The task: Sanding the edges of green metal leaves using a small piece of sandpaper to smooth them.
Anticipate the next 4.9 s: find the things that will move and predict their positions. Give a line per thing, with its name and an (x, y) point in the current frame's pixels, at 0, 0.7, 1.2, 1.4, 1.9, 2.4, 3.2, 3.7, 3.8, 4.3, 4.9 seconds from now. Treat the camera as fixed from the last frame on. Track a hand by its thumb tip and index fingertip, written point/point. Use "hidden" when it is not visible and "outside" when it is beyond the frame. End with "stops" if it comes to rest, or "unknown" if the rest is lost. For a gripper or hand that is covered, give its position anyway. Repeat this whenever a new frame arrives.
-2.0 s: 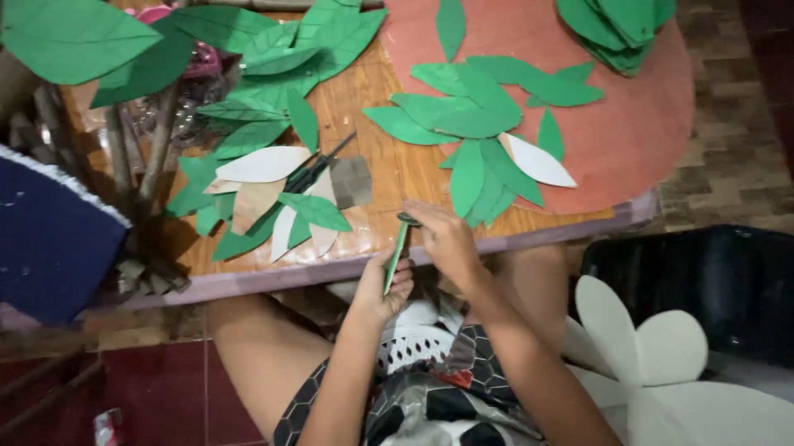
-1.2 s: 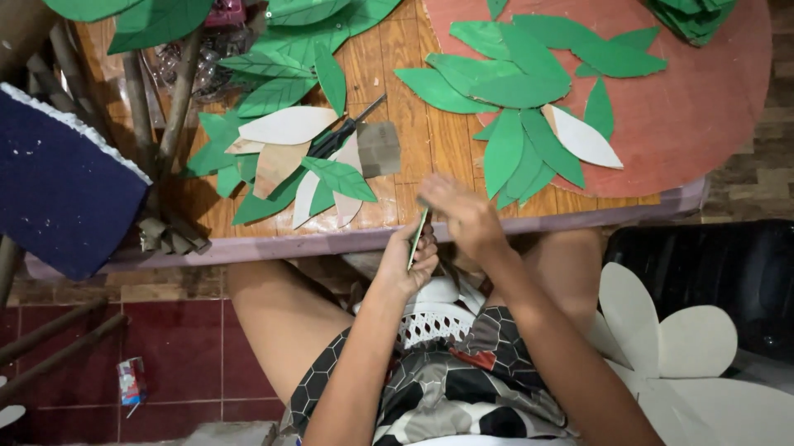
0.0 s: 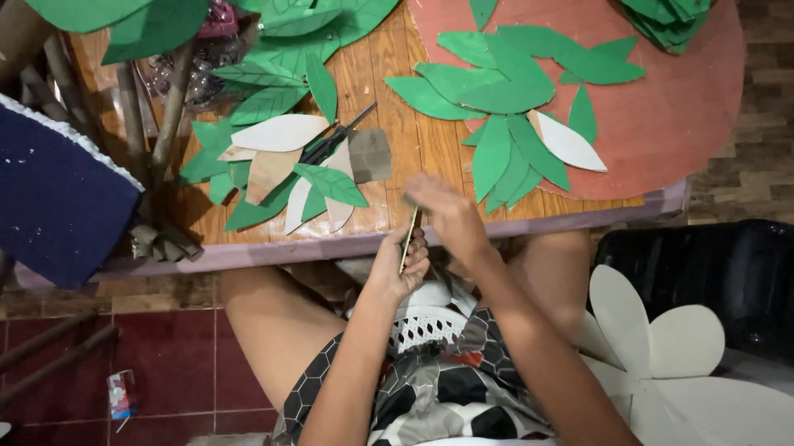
small dark sandpaper piece: (411, 201) (411, 199) (413, 189) (408, 218) (416, 193) (408, 204) (430, 183) (461, 173) (465, 172) (466, 173) (535, 96)
right hand: (437, 197)/(400, 188) (432, 194)/(402, 186) (437, 187)/(406, 178) (431, 204)/(395, 201) (440, 190)/(406, 180) (432, 197)/(396, 192) (446, 188)/(429, 178) (465, 180)/(475, 166) (468, 176)/(477, 165) (466, 179)/(478, 175) (529, 107)/(547, 101)

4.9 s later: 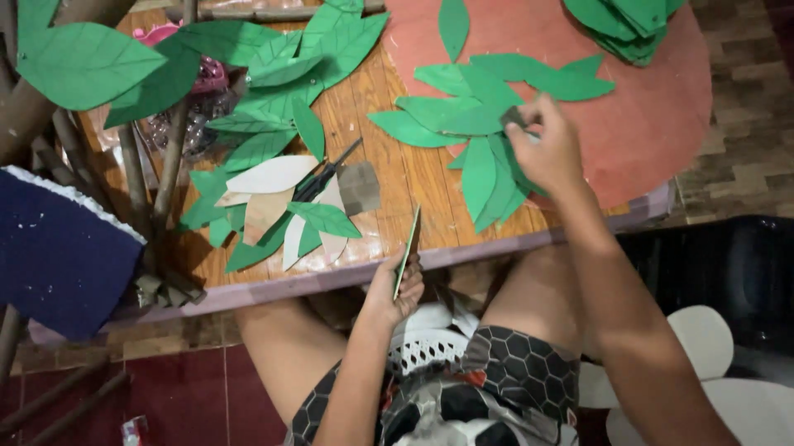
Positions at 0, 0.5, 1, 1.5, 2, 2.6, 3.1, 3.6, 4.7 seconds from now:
green leaf cutout with tan back: (407, 253) (405, 250) (392, 234) (394, 239) (397, 238) (396, 239) (395, 234) (391, 230) (386, 242)
small dark sandpaper piece: (514, 120) (483, 141) (445, 225) (415, 228) (413, 227) (407, 225) hidden hidden (384, 222)
left hand: (402, 241)/(404, 259) (401, 236)/(402, 258) (387, 224)/(393, 245) (385, 227)/(389, 255) (387, 223)/(389, 255) (389, 222)/(396, 249) (392, 228)/(391, 252) (386, 221)/(390, 249) (386, 230)/(387, 252)
right hand: (509, 130)/(525, 124) (483, 153)/(495, 149) (442, 228)/(451, 227) (405, 248)/(419, 243) (408, 233)/(404, 223) (421, 223)/(400, 223) (417, 241)/(385, 230) (397, 251)/(368, 255) (403, 237)/(380, 230)

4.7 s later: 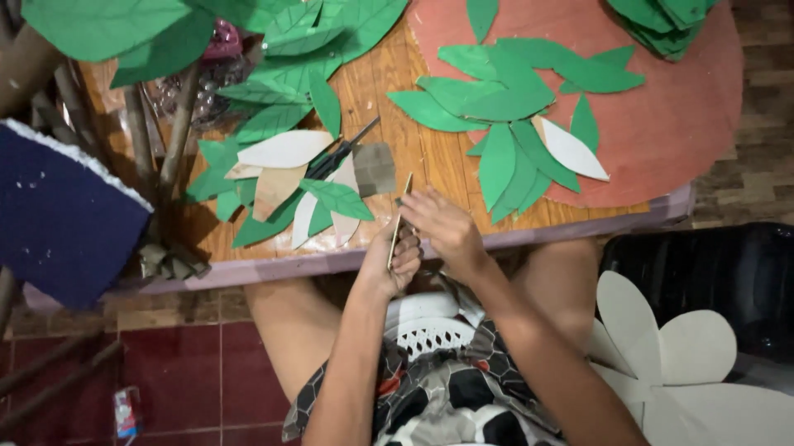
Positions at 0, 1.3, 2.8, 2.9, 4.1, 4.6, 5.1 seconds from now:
green leaf cutout with tan back: (398, 223) (412, 233) (410, 233) (413, 227) (414, 226) (409, 228) (407, 234)
small dark sandpaper piece: (401, 202) hidden (401, 224) (411, 196) (416, 197) hidden hidden
left hand: (399, 211)/(399, 233) (407, 223)/(406, 245) (407, 226)/(404, 245) (407, 222)/(405, 245) (406, 222)/(405, 244) (407, 229)/(404, 246) (405, 233)/(403, 249)
right hand: (419, 219)/(396, 210) (423, 218)/(400, 215) (413, 217)/(390, 217) (429, 195)/(401, 195) (434, 192)/(405, 191) (410, 209)/(390, 208) (414, 214)/(393, 219)

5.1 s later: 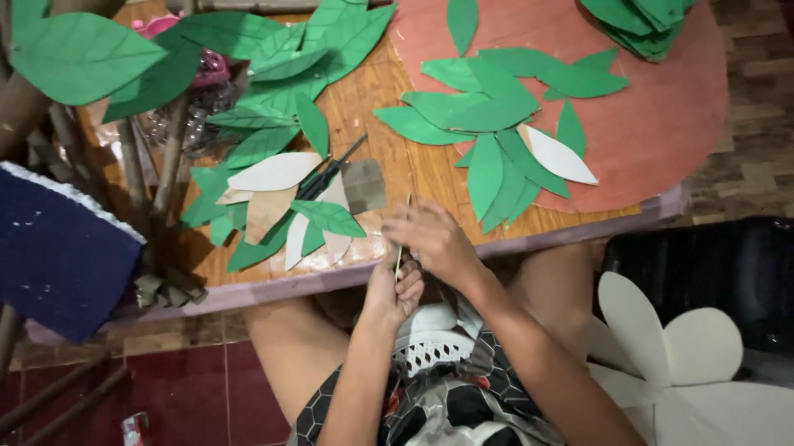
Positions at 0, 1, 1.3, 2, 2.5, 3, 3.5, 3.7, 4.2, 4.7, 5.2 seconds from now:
green leaf cutout with tan back: (401, 248) (402, 244) (403, 244) (398, 244) (400, 247) (396, 252) (394, 255) (390, 244) (394, 239) (412, 242) (420, 251)
left hand: (398, 246)/(397, 263) (399, 244)/(401, 258) (395, 241)/(397, 261) (394, 242)/(398, 258) (401, 242)/(401, 259) (399, 243)/(397, 261) (398, 242)/(396, 261) (392, 244)/(391, 259) (401, 245)/(397, 256) (408, 239)/(419, 261) (411, 255)/(392, 224)
right hand: (404, 229)/(384, 235) (416, 218)/(387, 215) (412, 222)/(391, 213) (424, 212)/(396, 206) (419, 219)/(401, 212) (424, 225)/(395, 225) (414, 226)/(398, 227) (416, 226)/(398, 221) (427, 216)/(398, 208) (421, 224)/(399, 215) (421, 233)/(404, 226)

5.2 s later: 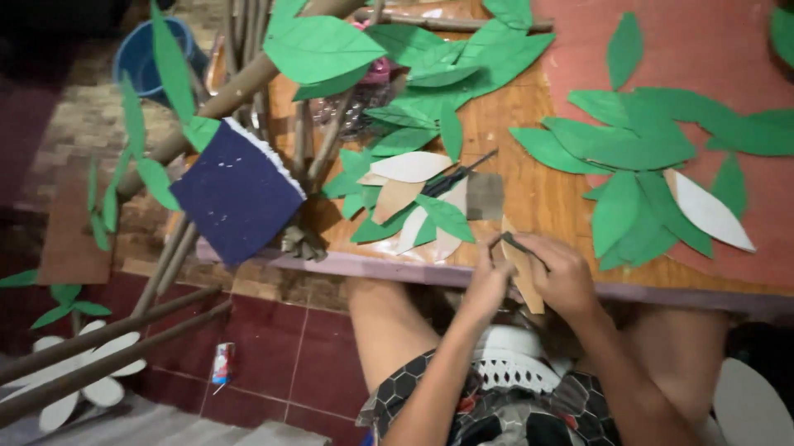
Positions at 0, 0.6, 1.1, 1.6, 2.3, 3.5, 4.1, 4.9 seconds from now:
green leaf cutout with tan back: (521, 269) (471, 255) (471, 252) (468, 247) (489, 237) (497, 240) (490, 246) (500, 248)
small dark sandpaper piece: (512, 240) (558, 231) (551, 235) (546, 229) (539, 226) (521, 233) (507, 237) (521, 243)
left hand: (511, 270)/(497, 238) (489, 249)/(473, 238) (491, 236)/(465, 239) (512, 245)/(476, 232) (511, 241)/(505, 237) (516, 248)/(500, 240) stops
right hand: (529, 249)/(514, 238) (556, 238)/(568, 236) (546, 245)/(560, 244) (552, 240)/(553, 231) (545, 234)/(541, 223) (541, 241)/(525, 235) (537, 247)/(513, 242) (545, 239)/(526, 238)

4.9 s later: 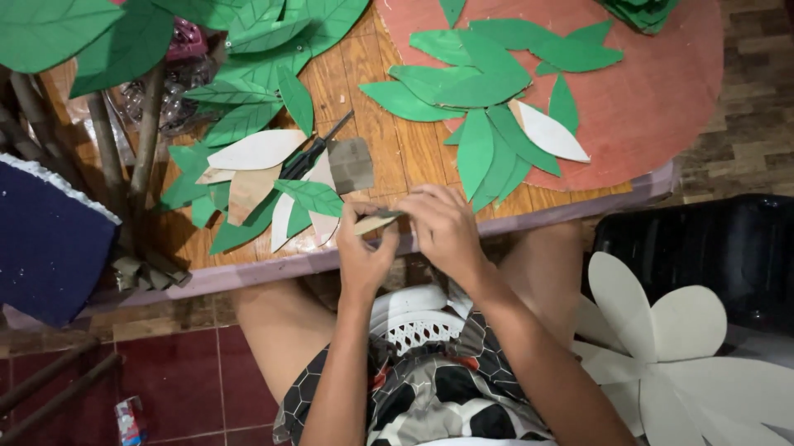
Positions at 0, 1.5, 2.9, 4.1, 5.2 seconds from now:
green leaf cutout with tan back: (376, 222) (371, 221) (363, 240) (363, 246) (358, 232)
left hand: (393, 225)/(375, 214) (385, 223)/(371, 218) (374, 232)/(382, 224) (375, 233)/(365, 239) (383, 224)/(357, 240)

